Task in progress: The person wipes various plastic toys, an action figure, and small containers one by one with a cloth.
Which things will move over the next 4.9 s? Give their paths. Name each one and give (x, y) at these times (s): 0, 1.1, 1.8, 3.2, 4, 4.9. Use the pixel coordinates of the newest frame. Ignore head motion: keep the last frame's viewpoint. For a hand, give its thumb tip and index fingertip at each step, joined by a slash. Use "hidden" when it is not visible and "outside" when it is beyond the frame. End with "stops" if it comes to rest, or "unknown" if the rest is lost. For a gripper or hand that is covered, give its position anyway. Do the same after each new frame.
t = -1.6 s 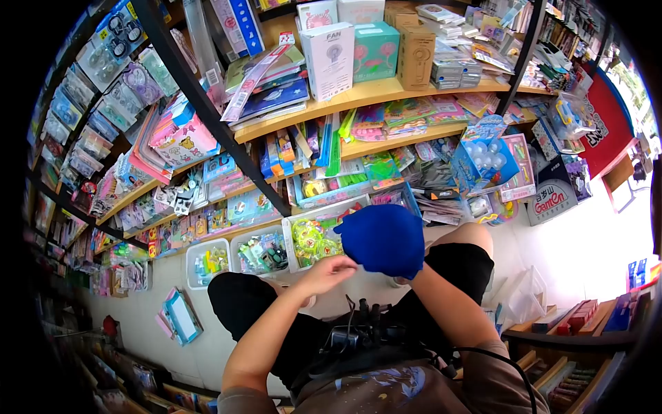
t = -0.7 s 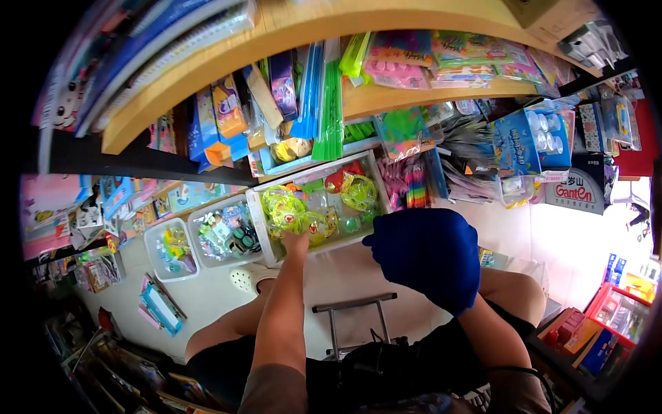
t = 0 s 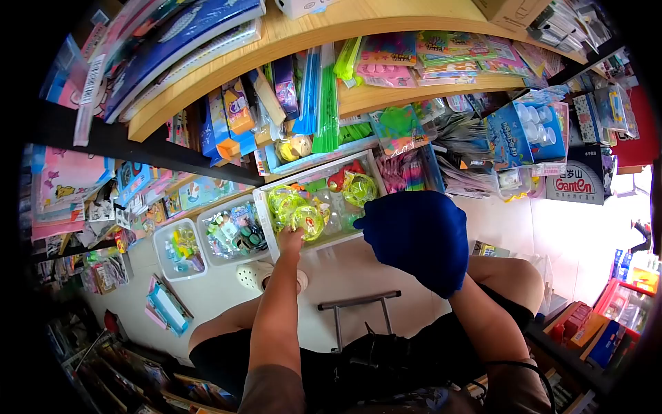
blue cloth: (416, 237) (366, 246) (370, 185) (371, 246) (337, 286) (367, 248)
bagged neon yellow disc toy: (307, 220) hidden (378, 213) (348, 209) (295, 236) (221, 246)
left hand: (303, 227)/(300, 227) (327, 218)/(332, 219) (359, 205)/(377, 180) (353, 208)/(314, 178) (295, 242)/(283, 226) (298, 215)/(281, 208)
right hand: (385, 227)/(389, 224) (342, 220)/(323, 208) (391, 175)/(376, 170) (352, 212)/(330, 192) (329, 261)/(306, 256) (344, 242)/(339, 232)

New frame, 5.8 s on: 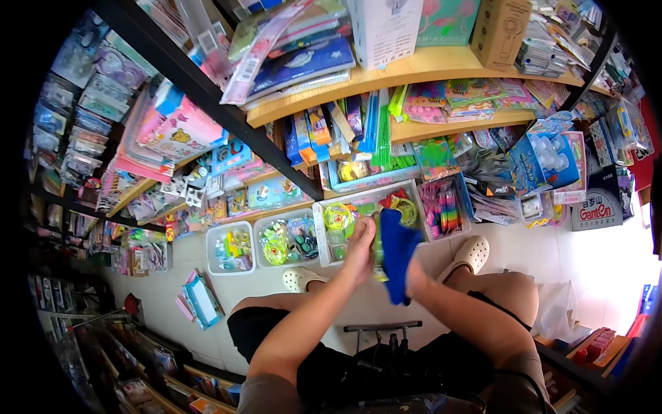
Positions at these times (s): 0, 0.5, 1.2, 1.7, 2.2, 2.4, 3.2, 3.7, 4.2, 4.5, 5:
blue cloth: (397, 252) (414, 222) (395, 235) (402, 237) (394, 239) (397, 252) (399, 273) (400, 269) (393, 267) (392, 261) (394, 257)
bagged neon yellow disc toy: (378, 246) (387, 241) (371, 210) (356, 219) (340, 215) (335, 217) (354, 241) (358, 236) (368, 230) (373, 218) (376, 200)
left hand: (365, 221)/(372, 217) (391, 235)/(387, 208) (384, 218)/(364, 188) (353, 215)/(323, 193) (326, 209)/(303, 192) (322, 212)/(301, 192) (339, 222)/(338, 218) (342, 223)/(342, 222) (352, 232)/(353, 228) stops
right hand: (386, 239)/(381, 228) (406, 192)/(394, 197) (386, 214)/(370, 201) (366, 256)/(377, 210) (379, 220)/(368, 215) (393, 229)/(395, 217) (383, 239)/(379, 237) (386, 237)/(382, 227) (386, 237)/(381, 226) (391, 226)/(387, 224) (390, 240)/(393, 234)

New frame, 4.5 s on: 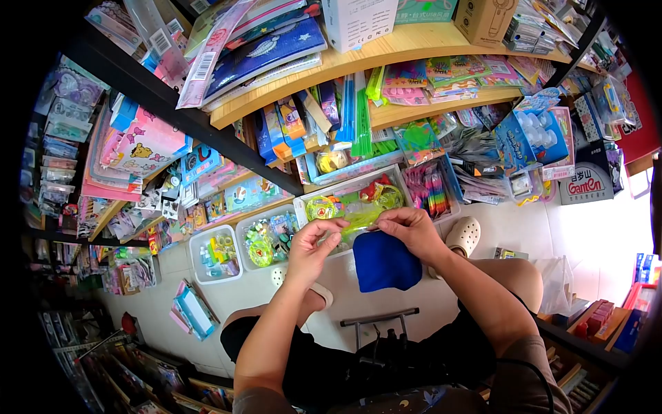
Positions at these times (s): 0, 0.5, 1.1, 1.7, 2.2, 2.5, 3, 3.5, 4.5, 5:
blue cloth: (386, 261) (388, 258) (388, 258) (377, 260) (370, 262) (373, 264) (377, 263) (379, 265) stops
bagged neon yellow disc toy: (361, 217) (362, 199) (359, 202) (355, 206) (353, 206) (355, 206) (359, 205) (351, 203) (357, 207) (358, 208)
left hand: (340, 235)/(340, 231) (342, 234)/(337, 231) (341, 237)/(335, 235) (335, 233)/(329, 232) (337, 232)/(327, 236) (334, 229)/(320, 229) (340, 224)/(341, 219) (322, 221)/(339, 222) (326, 227)/(343, 226) (320, 220)/(340, 217)
right hand: (380, 224)/(376, 221) (382, 239)/(384, 233) (379, 243)/(381, 222) (374, 234)/(374, 228) (373, 226)/(379, 222) (373, 227)/(376, 222) (376, 226)/(379, 221) (375, 223)/(374, 234) (370, 229)/(371, 232) (374, 226)/(370, 230)

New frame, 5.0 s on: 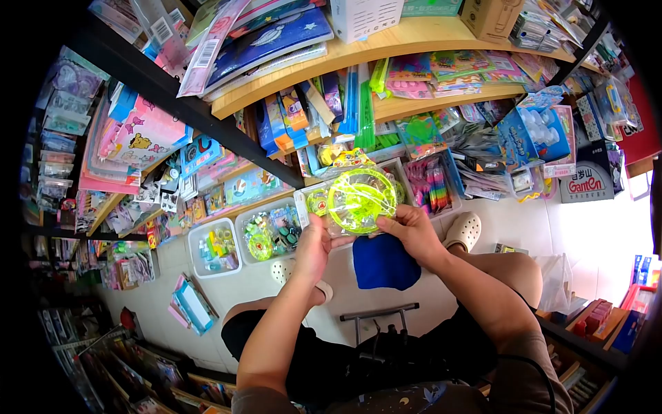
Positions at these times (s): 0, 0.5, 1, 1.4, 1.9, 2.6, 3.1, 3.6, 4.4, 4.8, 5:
blue cloth: (385, 262) (379, 266) (374, 269) (395, 284) (406, 287) (416, 281) (420, 276) (406, 275) (389, 211) (398, 215) (377, 223)
bagged neon yellow disc toy: (361, 201) (354, 208) (344, 208) (273, 228) (260, 236) stops
bagged neon yellow disc toy: (318, 202) (318, 202) (318, 202) (318, 202) (318, 202) (318, 202) (326, 199) (334, 196) (369, 226) (371, 212) (352, 207)
left hand: (323, 212)/(343, 210) (345, 231)/(350, 222) (317, 227)/(333, 223) (265, 237)/(276, 238) (265, 258)/(274, 269) (322, 210)/(321, 208) (325, 204)/(326, 204) (330, 205)/(322, 197) (364, 231)/(363, 214) (350, 210)/(350, 191) (343, 212)/(341, 198)
right hand: (377, 219)/(374, 223) (370, 229)/(368, 231) (361, 229)/(357, 234) (364, 266)/(377, 255) (375, 275)/(386, 263) (386, 276)/(396, 266) (386, 277)/(395, 268) (383, 260)/(393, 248) (394, 200)/(402, 183) (394, 191)/(392, 186) (376, 195)/(373, 188)

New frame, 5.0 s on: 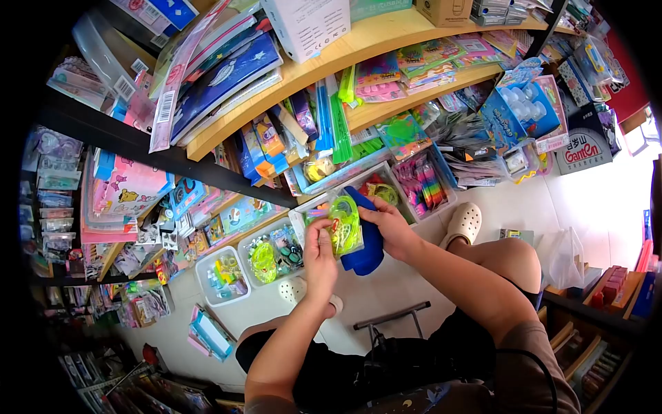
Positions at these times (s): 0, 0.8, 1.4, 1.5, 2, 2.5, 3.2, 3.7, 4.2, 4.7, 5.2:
blue cloth: (365, 236) (381, 265) (401, 276) (405, 276) (431, 270) (440, 263) (389, 260) (385, 268) (369, 298) (368, 287) (400, 291)
bagged neon yellow disc toy: (337, 225) (323, 239) (265, 258) stops
bagged neon yellow disc toy: (384, 195) (384, 195) (384, 195) (384, 195) (384, 195) (380, 203) (370, 246) (353, 296) (345, 288) (339, 281) (304, 266)
left hand: (329, 230)/(326, 217) (311, 243)/(315, 232) (262, 270)/(262, 275) (273, 265)/(269, 268) (379, 207)/(377, 205) (378, 206)/(367, 205) (365, 260)/(376, 248) (333, 294)/(345, 278) (330, 280)/(356, 266) (348, 284)/(354, 271) (293, 267)/(296, 260)
right hand: (359, 208)/(356, 201) (370, 292)/(353, 289) (386, 300)/(377, 300) (391, 299)/(381, 299) (412, 291)/(407, 290) (421, 282)/(416, 282) (381, 275)/(380, 254) (376, 250)/(375, 242) (354, 292)/(348, 269) (361, 275)/(356, 256) (392, 283)/(385, 276)

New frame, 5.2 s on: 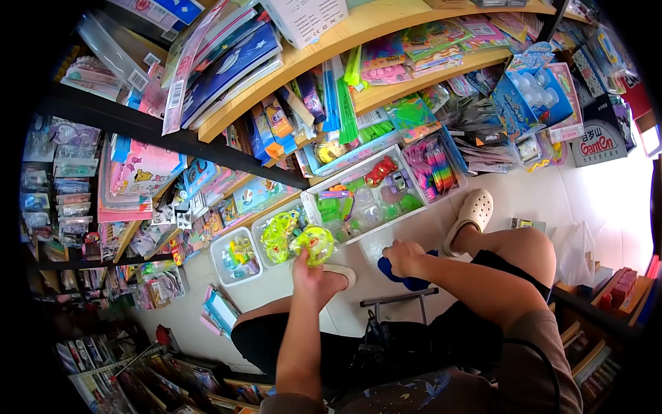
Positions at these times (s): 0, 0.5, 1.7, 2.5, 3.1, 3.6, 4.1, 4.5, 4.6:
blue cloth: (403, 273) (423, 262) (435, 229) (359, 215) (368, 244) (373, 220) (396, 187) (388, 204) (371, 207)
bagged neon yellow disc toy: (313, 245) (284, 219) stops
toy car with purple wheels: (398, 181) (398, 181) (382, 185) (345, 185) (336, 213) (337, 212) (354, 196) (380, 214) hidden
left hand: (301, 245)/(305, 239) (334, 220)/(330, 218) (378, 194)/(369, 178) (315, 165)/(352, 166) (296, 182)/(322, 175) (323, 180)/(344, 184) (341, 173)/(358, 173) (370, 191)/(377, 191) (371, 199)/(378, 192)
right hand: (396, 265)/(390, 257) (413, 267)/(404, 260) (435, 225)/(436, 209) (367, 248)/(349, 229) (351, 202)/(361, 202) (355, 203)/(366, 183) (399, 171)/(414, 158) (385, 203)/(392, 187) (370, 228)/(372, 209)

